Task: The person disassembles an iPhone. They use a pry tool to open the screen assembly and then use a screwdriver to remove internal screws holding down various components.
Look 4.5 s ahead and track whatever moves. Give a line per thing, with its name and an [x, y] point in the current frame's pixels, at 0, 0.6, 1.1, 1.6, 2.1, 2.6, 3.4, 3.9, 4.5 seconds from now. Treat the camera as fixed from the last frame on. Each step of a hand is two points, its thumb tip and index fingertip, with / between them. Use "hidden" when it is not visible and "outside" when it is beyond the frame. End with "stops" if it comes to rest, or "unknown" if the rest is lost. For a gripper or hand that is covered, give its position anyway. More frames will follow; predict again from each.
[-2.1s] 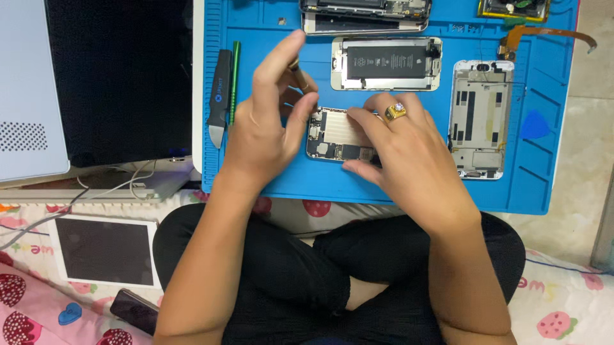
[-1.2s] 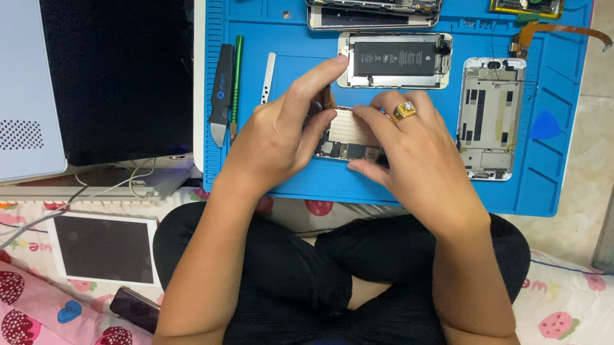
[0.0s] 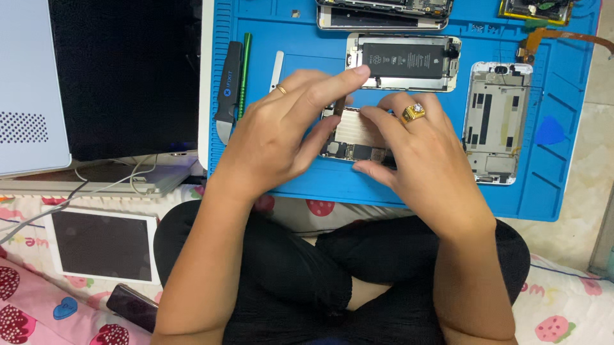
gold precision screwdriver: [341, 102] [205, 13] [204, 8] [203, 4] [169, 46] [189, 45] [173, 36] [118, 30] [111, 31]
small dark metal bracket: hidden hidden hidden hidden hidden hidden [337, 118] [336, 100] outside
left hand: [333, 114]/[359, 74] [202, 4]/outside outside outside [173, 41]/[165, 37] [203, 42]/[189, 31] [184, 36]/[172, 20] [129, 34]/[123, 23] [120, 34]/[117, 22]
right hand: [358, 168]/[365, 111] [353, 167]/[362, 117] [333, 131]/[325, 114] [341, 114]/[340, 116] [337, 130]/[332, 113] [340, 130]/[332, 111] [335, 126]/[348, 128] [341, 103]/[348, 106] outside

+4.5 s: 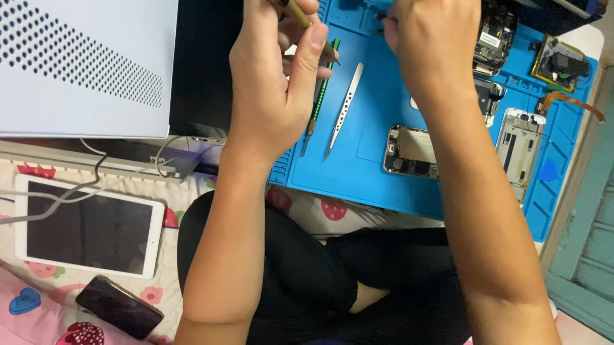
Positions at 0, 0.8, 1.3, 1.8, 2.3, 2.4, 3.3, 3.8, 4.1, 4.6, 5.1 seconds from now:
gold precision screwdriver: [302, 19] [356, 42] [411, 97] [420, 118] [414, 105] [414, 105] [427, 111] [434, 115] [431, 112] [376, 28] [390, 66]
left hand: [314, 25]/[310, 13] [369, 48]/[364, 29] [409, 119]/[425, 67] [416, 139]/[439, 99] [409, 122]/[427, 78] [409, 123]/[427, 78] [433, 121]/[464, 101] [426, 119]/[459, 93] [427, 120]/[459, 90] [384, 34]/[380, 30] [357, 2]/[360, 14]

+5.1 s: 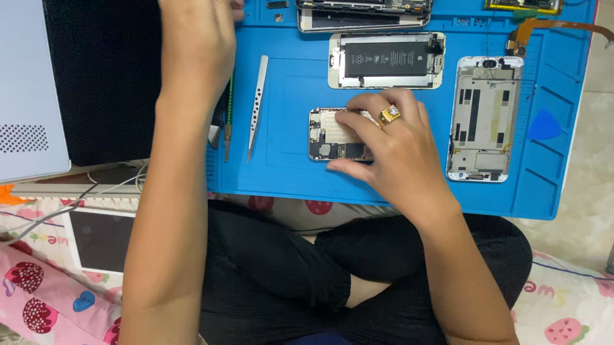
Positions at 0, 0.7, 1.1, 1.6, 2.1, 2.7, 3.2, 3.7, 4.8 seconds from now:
gold precision screwdriver: [246, 50] [289, 90] [307, 99] [307, 98] [306, 96] hidden hidden [294, 93] [303, 98]
left hand: outside/[236, 3] [309, 108]/[278, 62] [314, 112]/[307, 73] [325, 108]/[321, 81] [322, 105]/[307, 66] [232, 0]/[223, 2] outside/[219, 2] [306, 101]/[291, 65] [306, 103]/[310, 73]

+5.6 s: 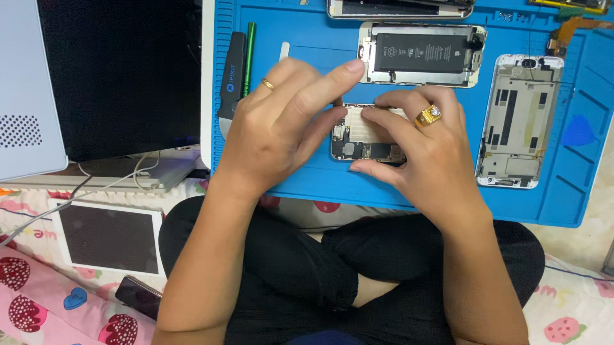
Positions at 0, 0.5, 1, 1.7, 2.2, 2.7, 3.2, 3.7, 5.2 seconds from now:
gold precision screwdriver: [339, 99] [303, 73] [324, 82] [308, 74] [272, 44] [231, 9] [332, 82] [338, 86] [346, 99]
left hand: [344, 98]/[353, 66] [315, 85]/[283, 19] [333, 94]/[329, 73] [320, 83]/[313, 67] outside outside [338, 101]/[326, 51] [342, 102]/[341, 59] [347, 103]/[362, 74]

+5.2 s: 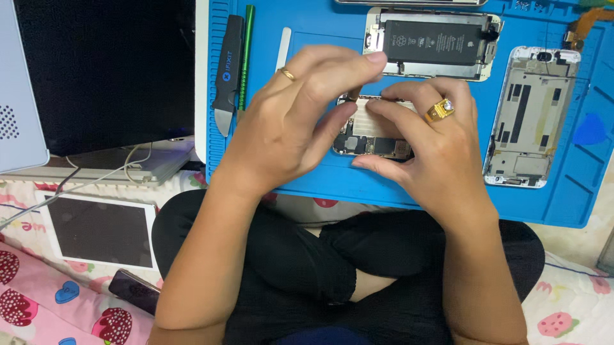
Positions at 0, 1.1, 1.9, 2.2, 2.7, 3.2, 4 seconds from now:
gold precision screwdriver: [354, 93] [319, 66] [276, 52] [255, 45] [335, 91] hidden hidden
left hand: [355, 98]/[374, 66] [335, 84]/[300, 25] unknown
right hand: [348, 161]/[371, 103] [348, 162]/[370, 102] [356, 164]/[374, 107] [359, 151]/[377, 103] [359, 148]/[377, 103] stops

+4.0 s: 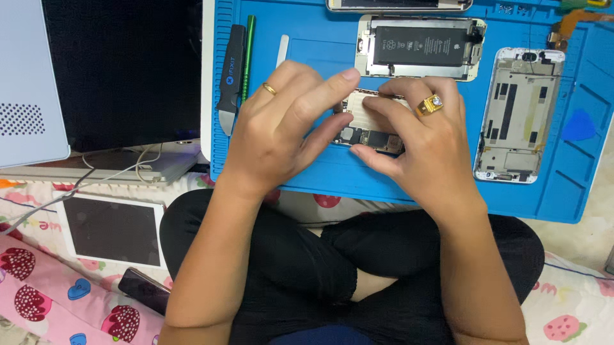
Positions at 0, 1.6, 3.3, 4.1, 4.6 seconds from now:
gold precision screwdriver: hidden hidden [134, 33] [323, 79] [327, 78]
small silver metal bracket: hidden [382, 109] outside hidden hidden
left hand: [346, 106]/[349, 75] outside [155, 32]/[145, 23] [338, 86]/[327, 46] [341, 87]/[327, 45]
right hand: [349, 143]/[368, 101] [336, 114]/[351, 111] unknown

